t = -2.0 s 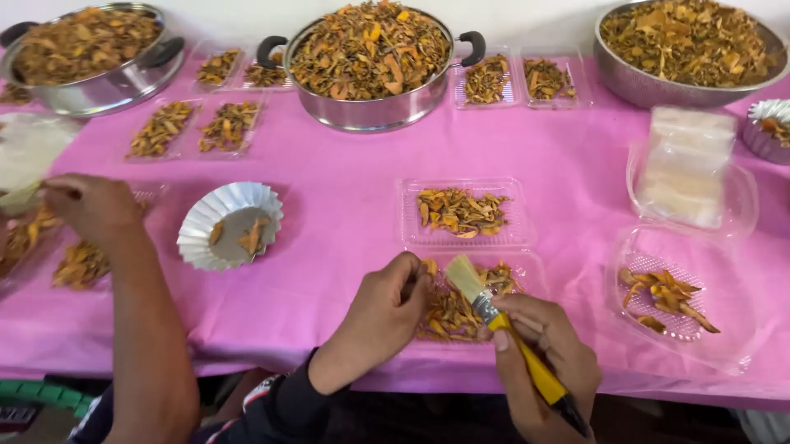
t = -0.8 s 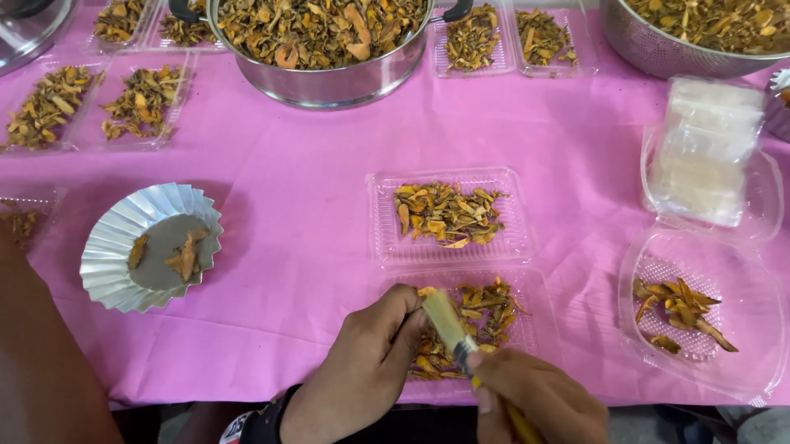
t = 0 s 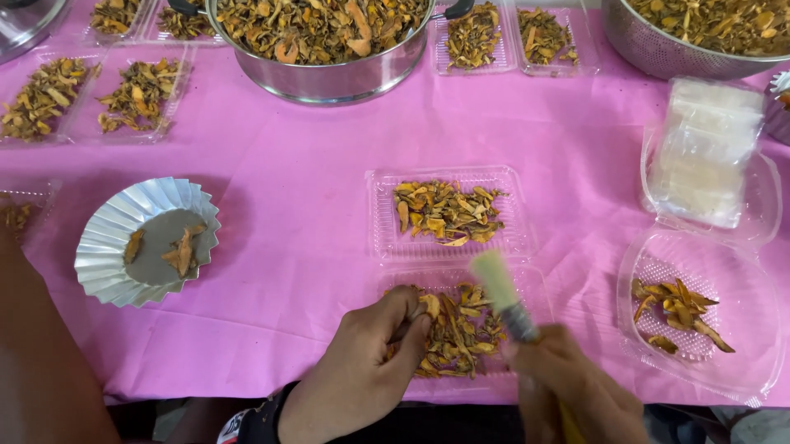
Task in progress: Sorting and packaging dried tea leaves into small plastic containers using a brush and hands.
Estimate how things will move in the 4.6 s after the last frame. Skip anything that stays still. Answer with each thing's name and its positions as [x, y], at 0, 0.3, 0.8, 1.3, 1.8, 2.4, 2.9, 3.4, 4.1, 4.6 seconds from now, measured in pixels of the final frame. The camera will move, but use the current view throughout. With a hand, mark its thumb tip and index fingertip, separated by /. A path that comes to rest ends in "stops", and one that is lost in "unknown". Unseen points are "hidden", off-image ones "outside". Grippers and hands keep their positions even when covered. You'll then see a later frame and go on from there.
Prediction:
yellow-handled paintbrush: [531, 345] [492, 335] [494, 342] [496, 385] [539, 370] [533, 380] [521, 398] [483, 411] [715, 388] [733, 326]
dried orange leaf piece: [430, 303] [437, 344] [447, 337] [419, 300] [416, 299] [419, 304] [420, 308] [430, 310] hidden hidden
left hand: [424, 318]/[407, 343] [432, 353]/[401, 376] [438, 355]/[443, 350] [425, 330]/[413, 342] [411, 316]/[405, 327] [376, 381]/[394, 388] [417, 322]/[433, 330] [427, 316]/[440, 336] [420, 351]/[431, 315] [390, 328]/[387, 290]
right hand: [498, 397]/[489, 368] [455, 339]/[437, 319] [458, 350]/[453, 357] [499, 393]/[484, 362] [519, 363]/[501, 342] [510, 367]/[493, 358] [509, 399]/[500, 364] [477, 411]/[464, 388] [652, 288]/[647, 278] [688, 313]/[664, 285]

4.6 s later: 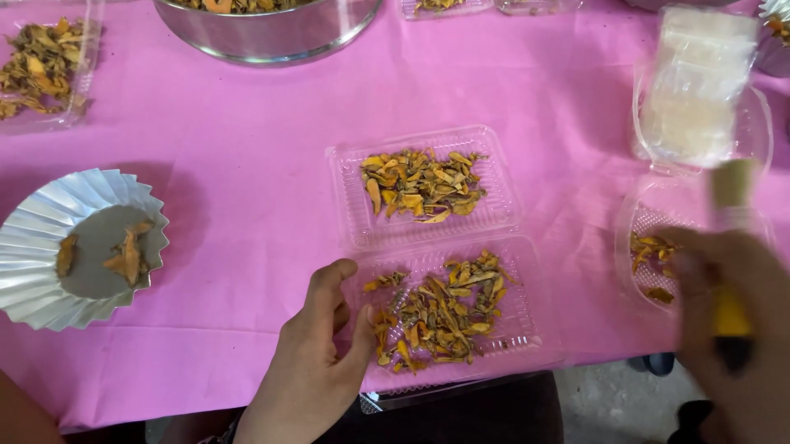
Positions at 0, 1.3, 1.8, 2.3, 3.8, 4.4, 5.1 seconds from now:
yellow-handled paintbrush: [732, 271] [509, 288] [523, 276] [503, 225] [548, 232] [539, 279] [543, 228]
rectangular clear clamshell of dried leaves: [434, 243] [434, 243] [433, 239] [432, 207] [439, 193] stops
left hand: [372, 313]/[363, 272] [412, 321]/[421, 315] [372, 282]/[353, 239] [354, 260]/[341, 204] [420, 223]/[406, 247] [416, 219]/[405, 244] [415, 214]/[385, 250]
right hand: [685, 262]/[658, 234] [468, 307]/[451, 301] [481, 302]/[473, 295] [467, 243]/[471, 246] [557, 251]/[510, 203] [521, 273]/[498, 266] [505, 242]/[510, 221]

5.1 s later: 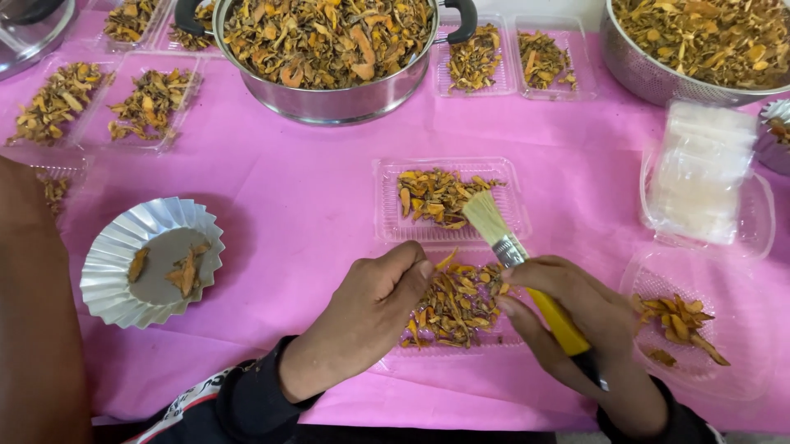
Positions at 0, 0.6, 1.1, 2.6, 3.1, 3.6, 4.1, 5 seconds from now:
yellow-handled paintbrush: [537, 291] [583, 326] [575, 325] [745, 327] [788, 263] [686, 208] [636, 179] [539, 188]
rectangular clear clamshell of dried leaves: [454, 247] [454, 247] [454, 247] [454, 247] [454, 247] [454, 247] [454, 247] [455, 218]
rounded clear clamshell with a few dried pieces: [701, 265] [701, 265] [701, 265] [701, 265] [701, 265] [624, 233] [584, 211] [589, 201]
stack of small clear plastic bags: [701, 173] [701, 173] [701, 173] [701, 173] [701, 173] [616, 138] [577, 117] [570, 117]
thin dried yellow leaf piece: [444, 260] [459, 276] [463, 276] [687, 314] hidden hidden hidden hidden
left hand: [430, 264]/[402, 292] [440, 283]/[419, 311] [443, 286]/[438, 309] [410, 267]/[403, 239] [405, 261]/[388, 259] [396, 275]/[398, 247] [366, 268]/[380, 248] [427, 211]/[418, 223]
right hand: [504, 299]/[510, 281] [562, 324]/[563, 295] [553, 302]/[542, 298] [708, 325]/[689, 315] [716, 262]/[722, 235] [620, 235]/[619, 207] [589, 210]/[584, 180] [509, 224]/[512, 230]

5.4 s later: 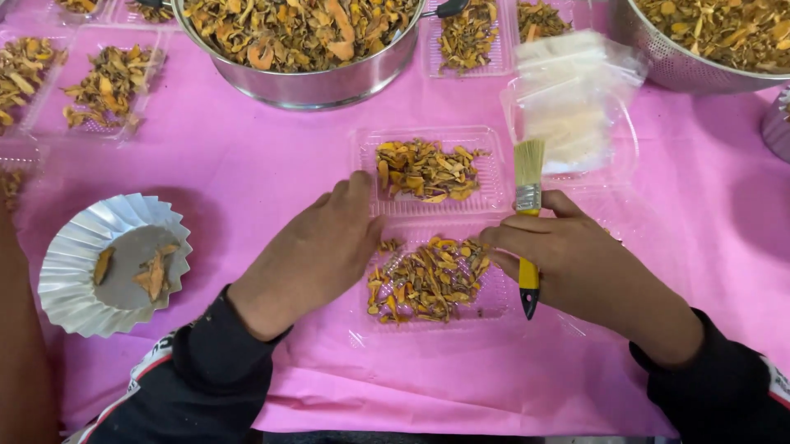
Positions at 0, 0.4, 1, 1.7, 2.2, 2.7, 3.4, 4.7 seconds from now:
yellow-handled paintbrush: [528, 231] [532, 234] [544, 227] [542, 233] [519, 264] [569, 257] [547, 314] [555, 305]
rectangular clear clamshell of dried leaves: [432, 217] [443, 213] [441, 219] [451, 220] stops
small dried orange leaf piece: hidden hidden hidden [485, 257] [467, 272] [441, 251] [439, 251] [441, 242]
left hand: [378, 223]/[372, 195] [388, 243]/[393, 215] [372, 232]/[398, 188] [479, 256]/[466, 258] [443, 281]/[447, 291] [435, 246]/[429, 259] [436, 243]/[432, 261] [432, 237]/[430, 258]
right hand: [491, 256]/[486, 257] [514, 266]/[491, 263] [522, 246]/[506, 249] [500, 258]/[505, 252] [477, 286]/[479, 280] [561, 257]/[525, 225] [544, 325]/[505, 283] [550, 305]/[518, 272]

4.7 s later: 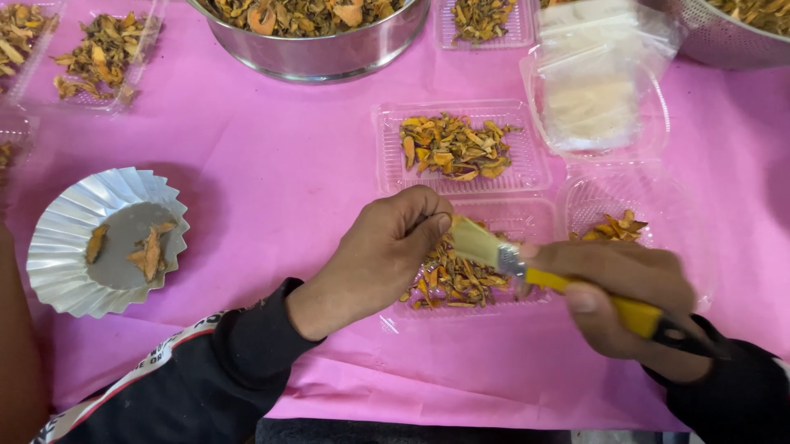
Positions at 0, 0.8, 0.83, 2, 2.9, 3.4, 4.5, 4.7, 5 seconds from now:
yellow-handled paintbrush: [578, 290] [529, 246] [530, 248] [558, 302] [544, 257] [684, 182] [570, 246] [571, 246] [620, 251]
small dried orange leaf piece: [453, 223] [475, 245] [476, 246] [456, 220] [489, 260] hidden hidden hidden hidden
long dried orange-brown leaf piece: hidden hidden hidden hidden hidden hidden hidden [454, 242] [446, 208]
left hand: [443, 218]/[441, 240] [471, 250]/[464, 268] [471, 250]/[461, 267] [448, 246]/[441, 249] [474, 263]/[469, 272] [425, 246]/[443, 251] [437, 260]/[434, 272] [440, 247]/[431, 255] [428, 225]/[438, 224]
right hand: [574, 290]/[536, 255] [490, 262]/[487, 236] [492, 262]/[489, 240] [540, 289]/[527, 251] [503, 276]/[500, 240] [621, 199]/[670, 212] [543, 255]/[524, 237] [545, 259]/[516, 221] [620, 248]/[565, 213]

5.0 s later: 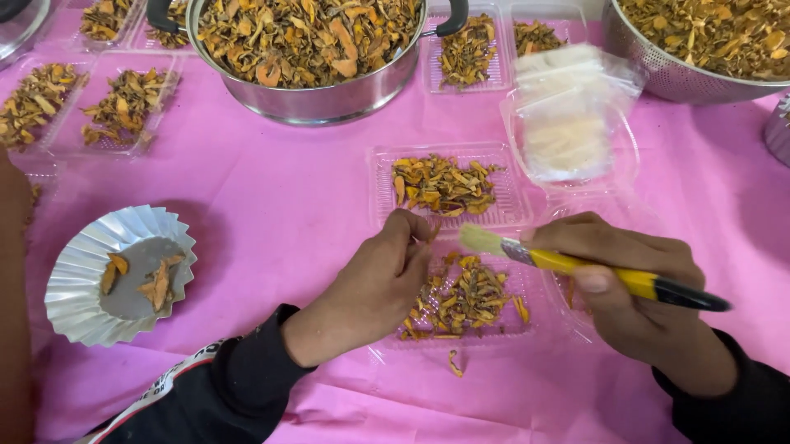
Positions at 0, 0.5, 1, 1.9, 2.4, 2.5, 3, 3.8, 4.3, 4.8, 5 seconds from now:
yellow-handled paintbrush: [586, 269] [517, 356] [506, 357] [554, 286] [584, 244] [610, 257] [556, 270] [590, 257] [564, 270] [589, 238] [533, 249]
long dried orange-brown leaf piece: [433, 233] [424, 229] [451, 241] [449, 252] [462, 244] [455, 246] [451, 249] [457, 239] [460, 239] [460, 242] [464, 247]
left hand: [417, 249]/[426, 249] [409, 247]/[414, 252] [437, 250]/[415, 271] [439, 254]/[423, 271] [435, 255]/[421, 272] [432, 255]/[419, 268] [435, 256]/[419, 272] [430, 252]/[420, 269] [435, 255]/[423, 272] stops
right hand: [583, 267]/[538, 236] [499, 385]/[444, 368] [478, 349]/[449, 359] [539, 286]/[495, 264] [536, 243]/[535, 227] [557, 251]/[548, 243] [507, 260]/[509, 260] [539, 244]/[528, 245] [514, 270]/[507, 247] [546, 222]/[538, 213] [519, 251]/[491, 237]

